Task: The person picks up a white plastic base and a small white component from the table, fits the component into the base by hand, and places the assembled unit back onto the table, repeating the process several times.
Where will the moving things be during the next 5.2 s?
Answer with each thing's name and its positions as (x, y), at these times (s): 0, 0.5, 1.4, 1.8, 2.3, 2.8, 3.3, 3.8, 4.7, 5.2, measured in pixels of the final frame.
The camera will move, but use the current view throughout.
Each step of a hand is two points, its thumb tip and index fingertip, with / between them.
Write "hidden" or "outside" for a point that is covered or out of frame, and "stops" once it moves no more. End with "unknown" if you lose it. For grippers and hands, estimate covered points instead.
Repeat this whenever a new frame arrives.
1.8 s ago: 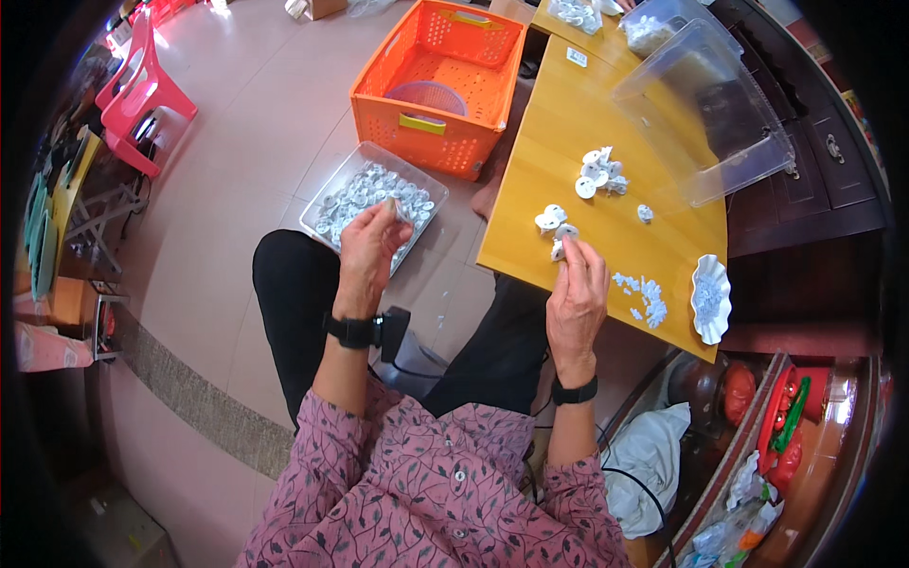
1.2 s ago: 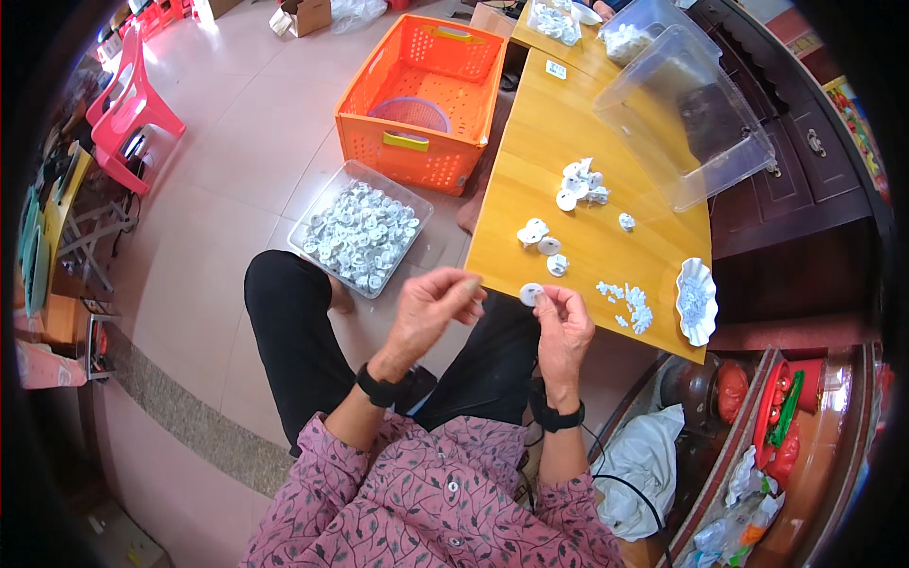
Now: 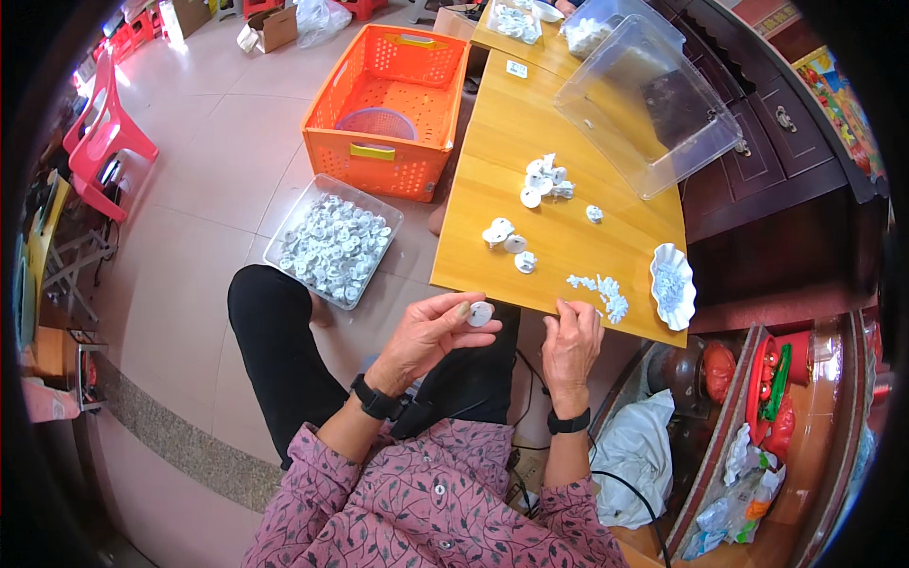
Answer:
right hand: (549, 319)/(561, 302) (546, 317)/(551, 314) (490, 321)/(493, 317) (488, 322)/(493, 320) (487, 322)/(492, 322) (489, 321)/(495, 322) (490, 320)/(496, 320) (491, 319)/(498, 320) (482, 327)/(489, 325) (485, 328)/(491, 326)

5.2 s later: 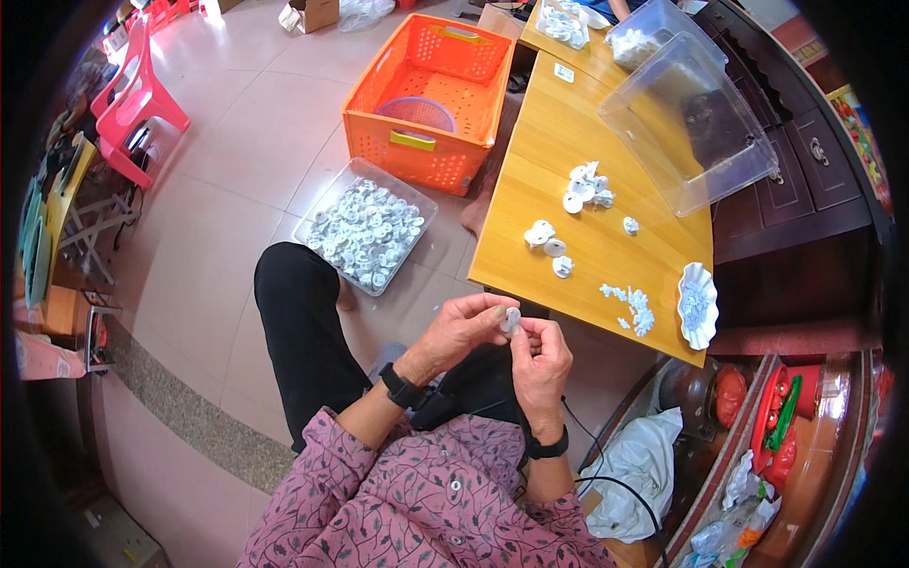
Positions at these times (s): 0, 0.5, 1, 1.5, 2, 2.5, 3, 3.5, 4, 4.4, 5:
white round plastic base: (510, 319) (512, 317) (515, 320) (509, 316) (507, 316) (505, 316) (505, 317) (489, 299) (427, 207) (407, 197) hidden
left hand: (499, 311)/(515, 305) (494, 304)/(516, 302) (501, 311)/(518, 305) (498, 314)/(511, 306) (496, 310)/(510, 304) (493, 306)/(507, 304) (494, 306)/(506, 306) (478, 290)/(490, 290) (413, 199)/(421, 198) (390, 188)/(400, 187) (438, 220)/(441, 212)
right hand: (517, 328)/(523, 326) (521, 326)/(527, 325) (521, 330)/(529, 330) (515, 329)/(523, 325) (517, 327)/(525, 326) (509, 326)/(514, 326) (509, 321)/(510, 324) (513, 324)/(512, 327) (522, 340)/(521, 343) (512, 354)/(512, 359) (565, 315)/(568, 311)

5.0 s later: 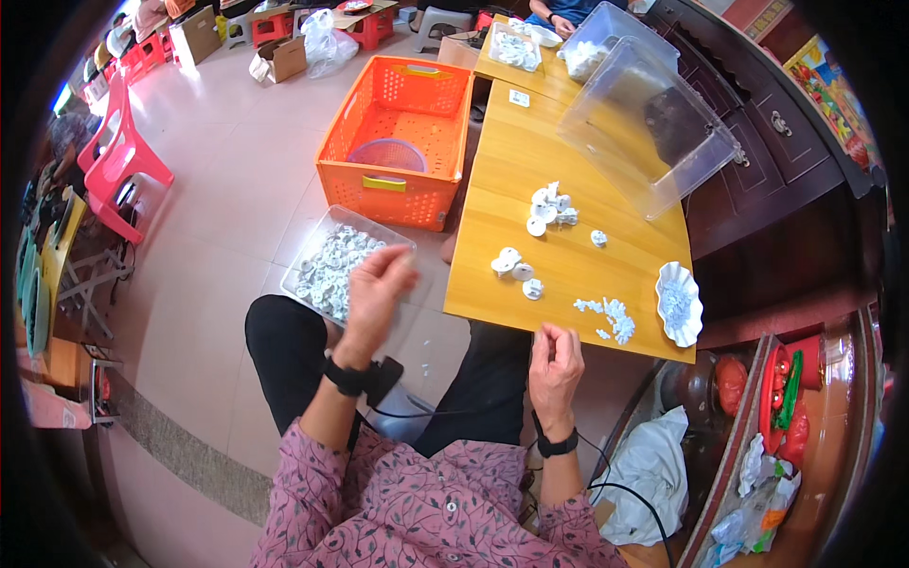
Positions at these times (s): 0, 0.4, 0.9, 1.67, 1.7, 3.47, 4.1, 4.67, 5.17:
white round plastic base: (533, 288) (517, 295) (511, 309) (501, 331) (501, 332) (488, 333) stops
tiny white plastic insert: hidden hidden (560, 312) (549, 323) (549, 323) (497, 336) stops
left hand: (407, 261)/(409, 252) (515, 305)/(524, 281) (518, 315)/(520, 302) (499, 339)/(501, 317) (498, 340)/(501, 318) (469, 330)/(487, 315) (466, 329)/(485, 317) stops
right hand: (541, 334)/(543, 330) (531, 316)/(531, 291) (575, 327)/(572, 309) (546, 339)/(553, 322) (546, 339)/(553, 324) (503, 339)/(505, 327) (495, 345)/(500, 325) (495, 348)/(489, 331) (496, 342)/(504, 322)

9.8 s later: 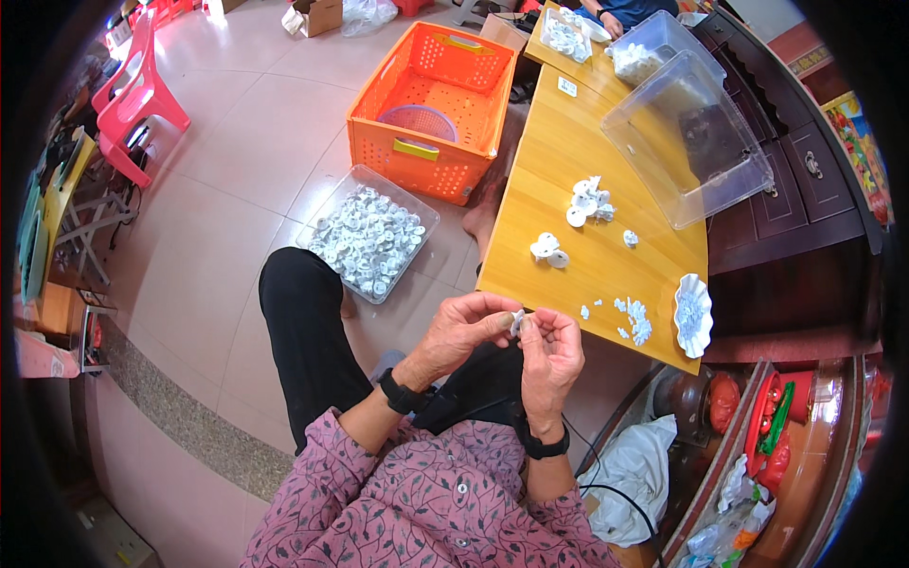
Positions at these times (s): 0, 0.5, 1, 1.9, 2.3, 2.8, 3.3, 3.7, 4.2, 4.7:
white round plastic base: (517, 322) (516, 323) (507, 320) (503, 318) (498, 320) hidden hidden hidden hidden hidden
white round plastic base: (538, 250) (538, 250) (538, 250) (538, 250) (538, 250) (538, 250) (538, 250) (540, 247) (533, 274) (526, 302)
left hand: (506, 317)/(516, 307) (507, 319)/(516, 310) (502, 310)/(510, 306) (488, 303)/(507, 301) (487, 304)/(503, 303) (365, 219)/(371, 216) (424, 233)/(429, 228) (532, 255)/(537, 239) (534, 271)/(535, 262) (523, 301)/(524, 295)
right hand: (528, 320)/(538, 313) (523, 322)/(532, 321) (507, 331)/(515, 330) (511, 324)/(514, 332) (504, 323)/(508, 332) (539, 329)/(541, 333) (593, 324)/(597, 321) (597, 332)/(598, 309) (595, 335)/(597, 331) (599, 338)/(600, 334)

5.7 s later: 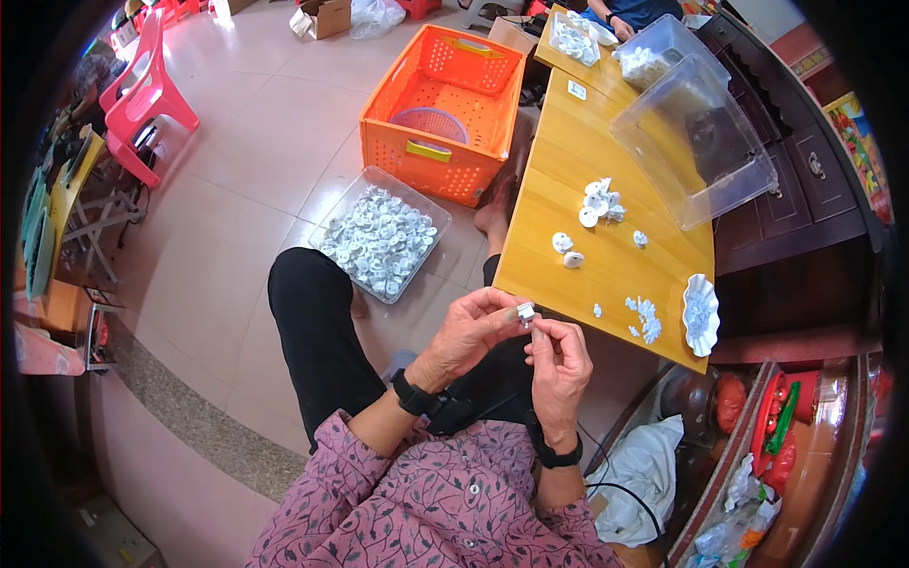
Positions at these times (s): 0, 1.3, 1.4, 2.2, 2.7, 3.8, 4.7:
right hand: (538, 332)/(536, 324) (527, 320)/(538, 307) (528, 321)/(538, 307) (527, 319)/(535, 306) (526, 321)/(535, 311) (518, 319)/(525, 322) (517, 318)/(525, 323)

